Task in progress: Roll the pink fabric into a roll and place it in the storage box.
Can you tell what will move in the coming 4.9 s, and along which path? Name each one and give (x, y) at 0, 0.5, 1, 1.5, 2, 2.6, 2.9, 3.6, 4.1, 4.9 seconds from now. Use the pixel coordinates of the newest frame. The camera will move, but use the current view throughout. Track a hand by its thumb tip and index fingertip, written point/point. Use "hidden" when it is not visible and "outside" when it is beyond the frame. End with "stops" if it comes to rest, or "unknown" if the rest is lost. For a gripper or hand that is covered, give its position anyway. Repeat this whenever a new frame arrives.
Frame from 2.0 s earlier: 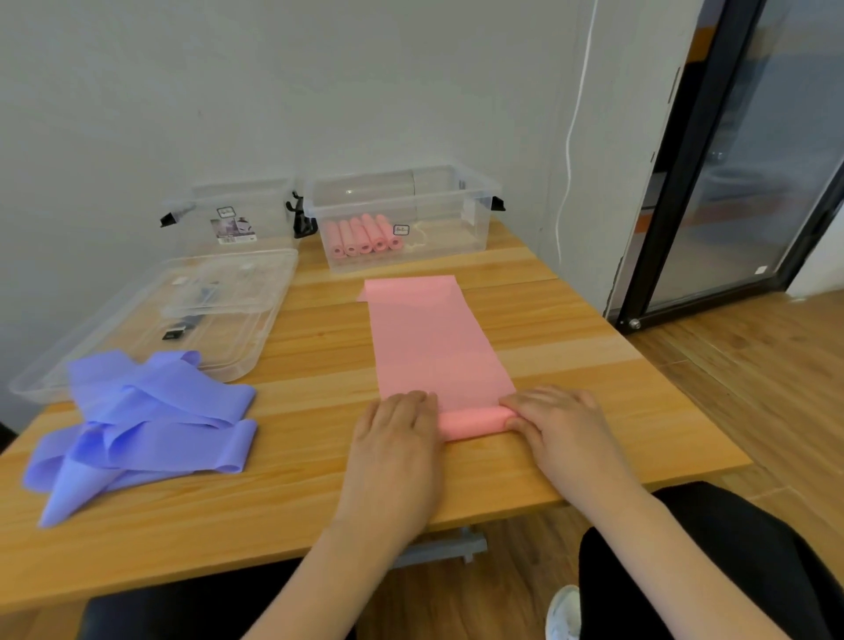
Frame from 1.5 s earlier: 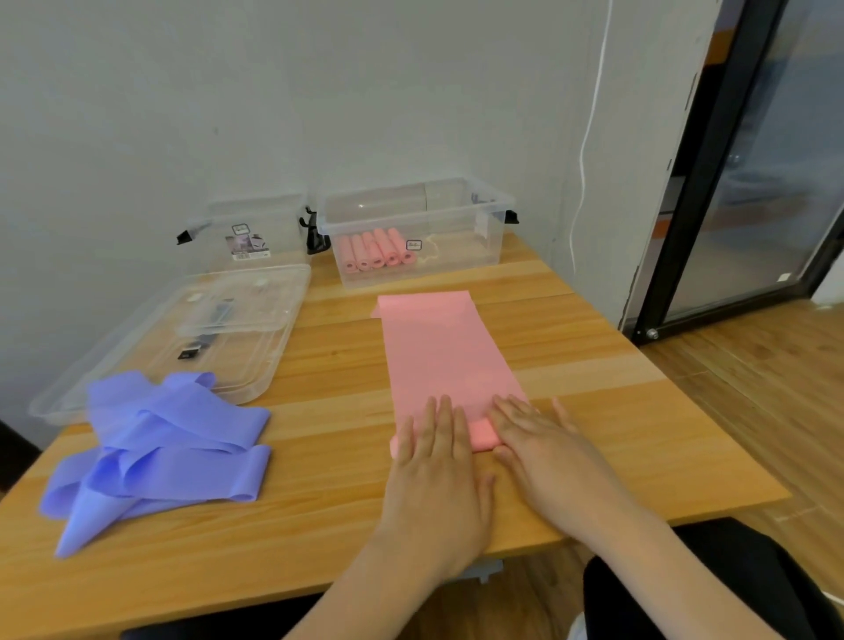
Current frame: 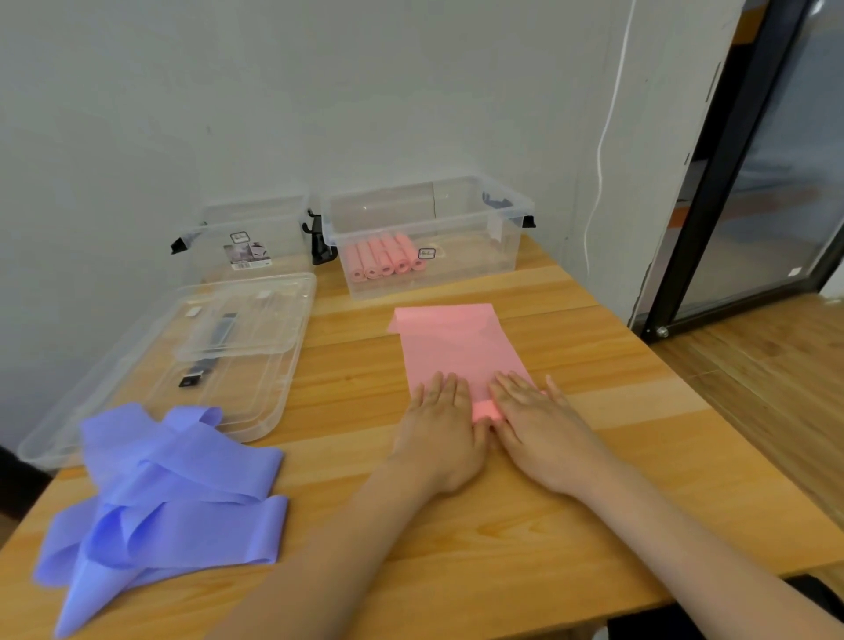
pink fabric sheet: (459, 363) (458, 351) (459, 335) (459, 334) (468, 353) (466, 350) (461, 342) (462, 359) (460, 373) (462, 362)
left hand: (483, 411)/(461, 369) (474, 379)/(452, 345) (472, 359)/(464, 329) (478, 373)/(460, 333) (446, 391)/(448, 392) (466, 381)/(442, 343) (458, 353)/(435, 324) (460, 408)/(465, 400) (465, 423)/(463, 404) (459, 360)/(438, 343)
right hand: (490, 410)/(486, 367) (481, 395)/(480, 351) (478, 372)/(474, 340) (472, 366)/(473, 328) (505, 397)/(493, 379) (479, 389)/(483, 343) (469, 362)/(477, 328) (491, 401)/(484, 383) (495, 407)/(481, 369) (478, 356)/(477, 345)

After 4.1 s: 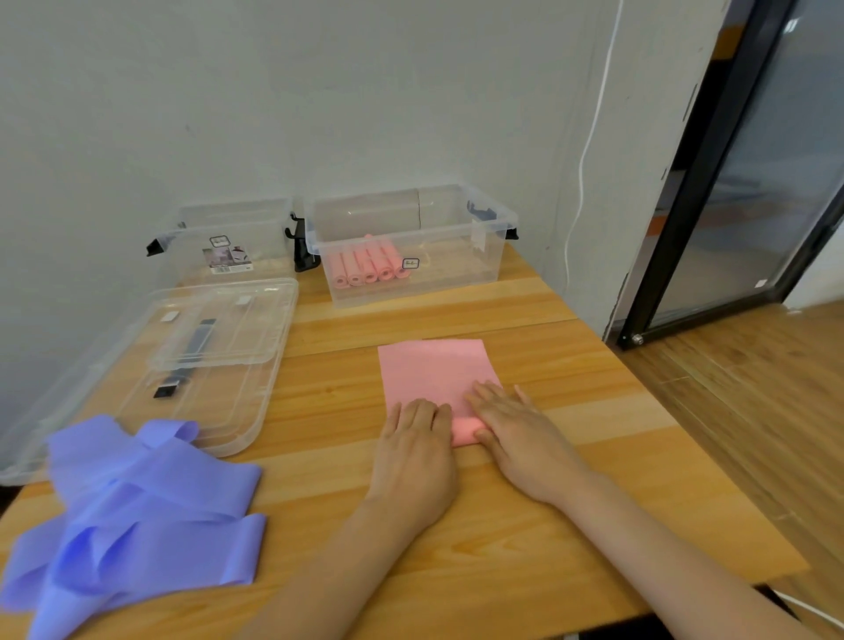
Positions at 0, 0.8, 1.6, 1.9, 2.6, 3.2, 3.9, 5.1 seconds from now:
pink fabric sheet: (440, 389) (443, 377) (434, 354) (436, 354) (434, 351) (433, 344) (425, 330) (425, 365)
left hand: (445, 440)/(444, 419) (440, 376)/(420, 356) (436, 365)/(416, 331) (435, 356)/(414, 327) (430, 357)/(411, 323) (439, 358)/(425, 321) (435, 332)/(443, 322) (442, 318)/(436, 326)
right hand: (474, 425)/(461, 384) (459, 371)/(458, 358) (438, 352)/(441, 322) (448, 377)/(450, 368) (443, 375)/(442, 336) (440, 352)/(437, 321) (444, 358)/(445, 349) (430, 420)/(434, 377)

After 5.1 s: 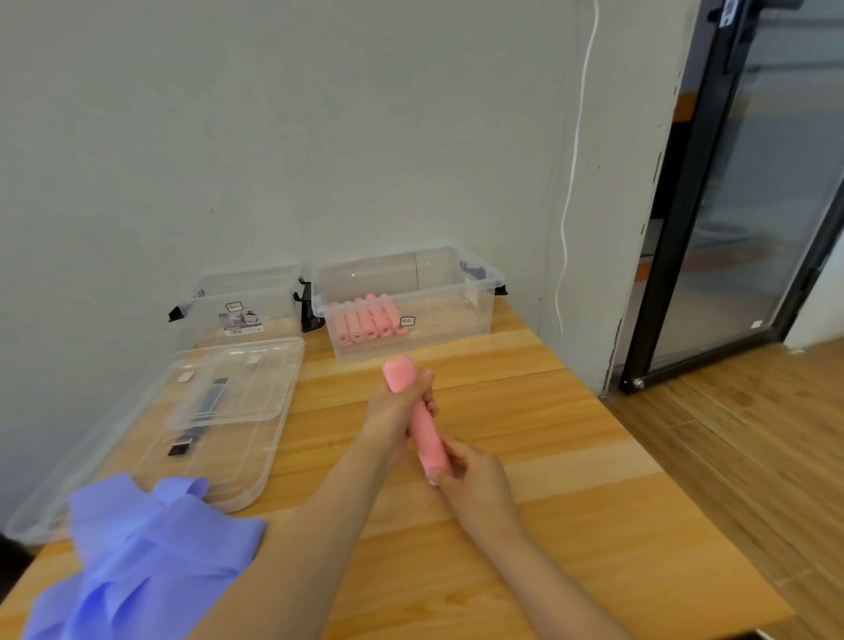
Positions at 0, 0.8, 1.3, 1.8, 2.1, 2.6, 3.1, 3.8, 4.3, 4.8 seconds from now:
pink fabric sheet: (418, 418) (406, 416) (417, 406) (403, 313) (402, 276) (405, 265) (406, 314) stops
left hand: (432, 375)/(427, 383) (415, 358)/(411, 367) (429, 341)/(432, 355) (392, 269)/(396, 257) (389, 246)/(392, 234) (380, 279)/(373, 275) (371, 268)/(363, 281) (371, 270)/(363, 284) (373, 271)/(375, 281) (389, 388)/(378, 361)
right hand: (425, 471)/(428, 429) (444, 434)/(434, 416) (430, 439)/(425, 440) (406, 318)/(411, 344) (404, 273)/(399, 282) (414, 268)/(412, 274) (408, 310)/(412, 317) (393, 330)/(399, 306) (407, 277)/(405, 268) (398, 414)/(412, 381)

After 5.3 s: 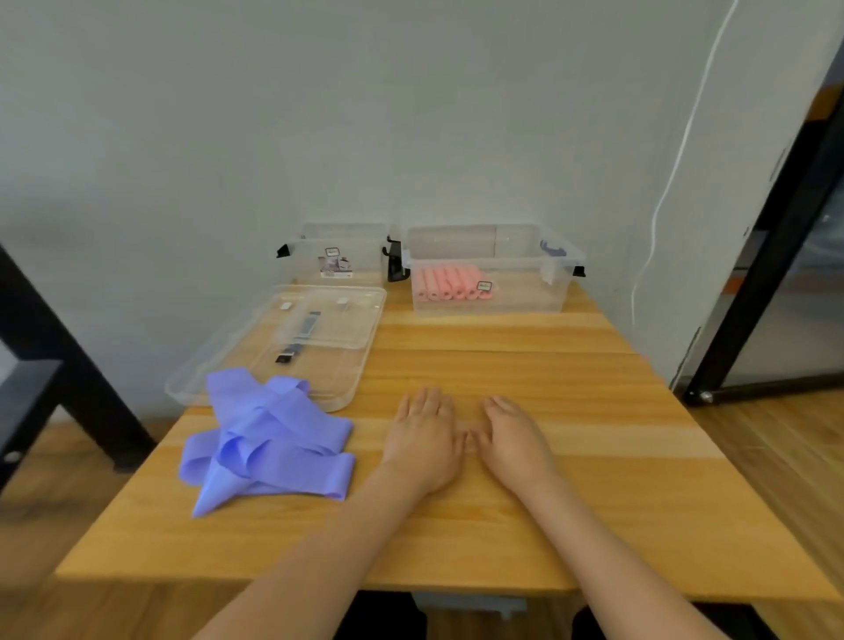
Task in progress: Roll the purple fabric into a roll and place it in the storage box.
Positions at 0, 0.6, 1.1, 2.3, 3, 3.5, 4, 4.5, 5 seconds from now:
purple fabric strip: (307, 421) (339, 416) (446, 363) (498, 380) (502, 394) (504, 390) stops
left hand: (463, 423)/(446, 384) (342, 427)/(332, 379) (445, 320)/(459, 325) (487, 458)/(504, 436) (512, 420)/(501, 375) (519, 465)/(520, 461) (502, 444)/(506, 435) (512, 445)/(511, 451) (511, 443)/(510, 444)
right hand: (473, 419)/(482, 388) (345, 398)/(347, 402) (466, 322)/(465, 302) (513, 446)/(503, 444) (513, 386)/(508, 366) (519, 469)/(514, 456) (534, 453)/(529, 448) (535, 446)/(528, 452) (532, 441)/(528, 443)

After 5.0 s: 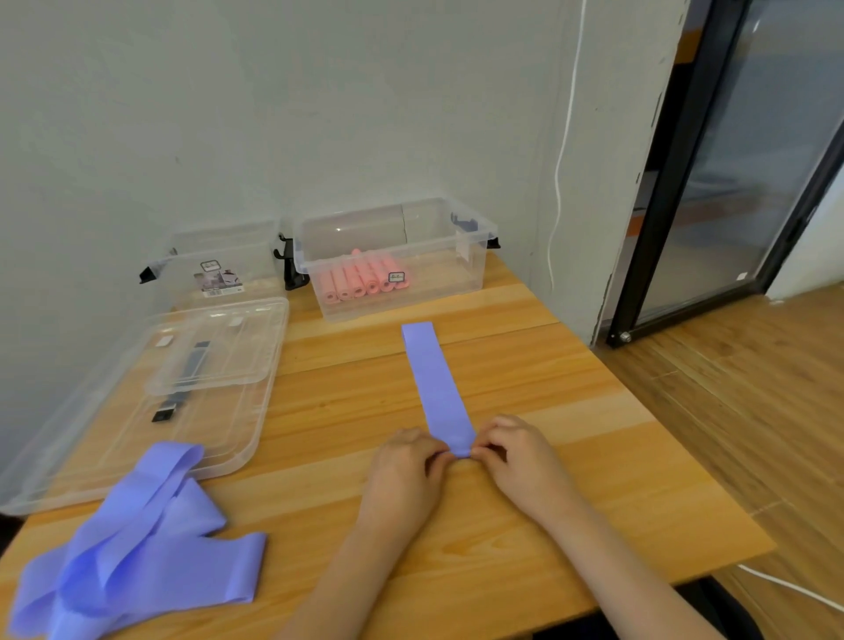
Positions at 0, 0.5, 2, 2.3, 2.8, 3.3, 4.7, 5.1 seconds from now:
purple fabric strip: (437, 391) (434, 388) (429, 371) (429, 371) (430, 371) (431, 368) (426, 356) (428, 354)
left hand: (450, 459)/(449, 458) (440, 451)/(445, 449) (439, 423)/(443, 431) (438, 422)/(440, 434) (431, 424)/(440, 432) (431, 420)/(437, 430) (445, 421)/(432, 394) (445, 421)/(438, 374)
right hand: (472, 450)/(468, 452) (474, 442)/(470, 440) (459, 422)/(454, 424) (460, 423)/(460, 422) (464, 421)/(455, 417) (460, 420)/(457, 422) (450, 425)/(444, 419) (446, 416)/(449, 375)

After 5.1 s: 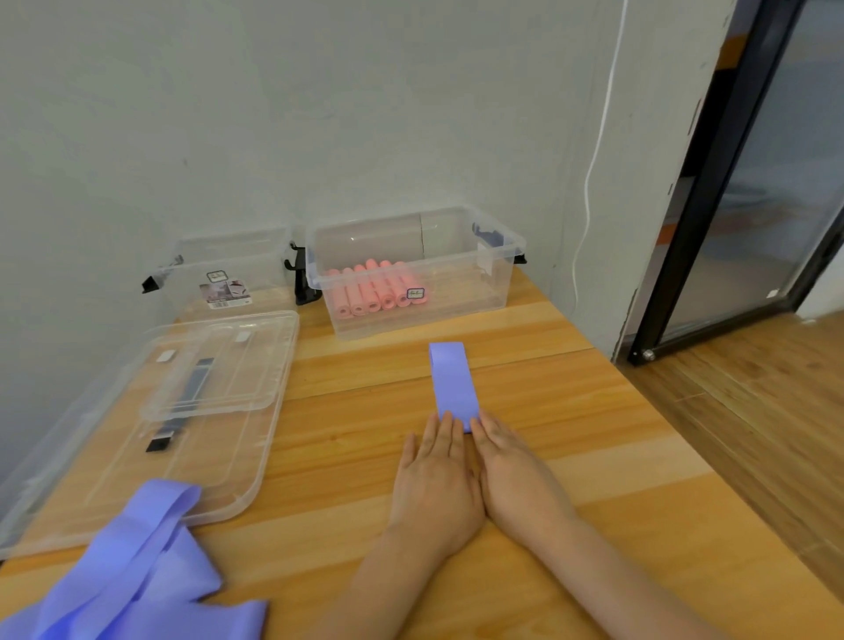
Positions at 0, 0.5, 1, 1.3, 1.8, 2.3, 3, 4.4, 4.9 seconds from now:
purple fabric strip: (454, 387) (454, 383) (454, 377) (453, 376) (447, 375) (441, 374) (440, 362) (441, 352) (440, 349)
left hand: (475, 471)/(463, 408) (470, 464)/(457, 398) (471, 446)/(460, 388) (468, 452)/(451, 427) (461, 432)/(449, 382) (451, 425)/(451, 429) (451, 413)/(445, 367) (449, 388)/(443, 355) (446, 380)/(443, 344)
right hand: (475, 462)/(474, 408) (472, 464)/(474, 445) (475, 439)/(465, 392) (467, 421)/(463, 383) (477, 423)/(461, 380) (460, 412)/(460, 383) (457, 408)/(448, 370) (452, 390)/(449, 352) (448, 381)/(447, 343)

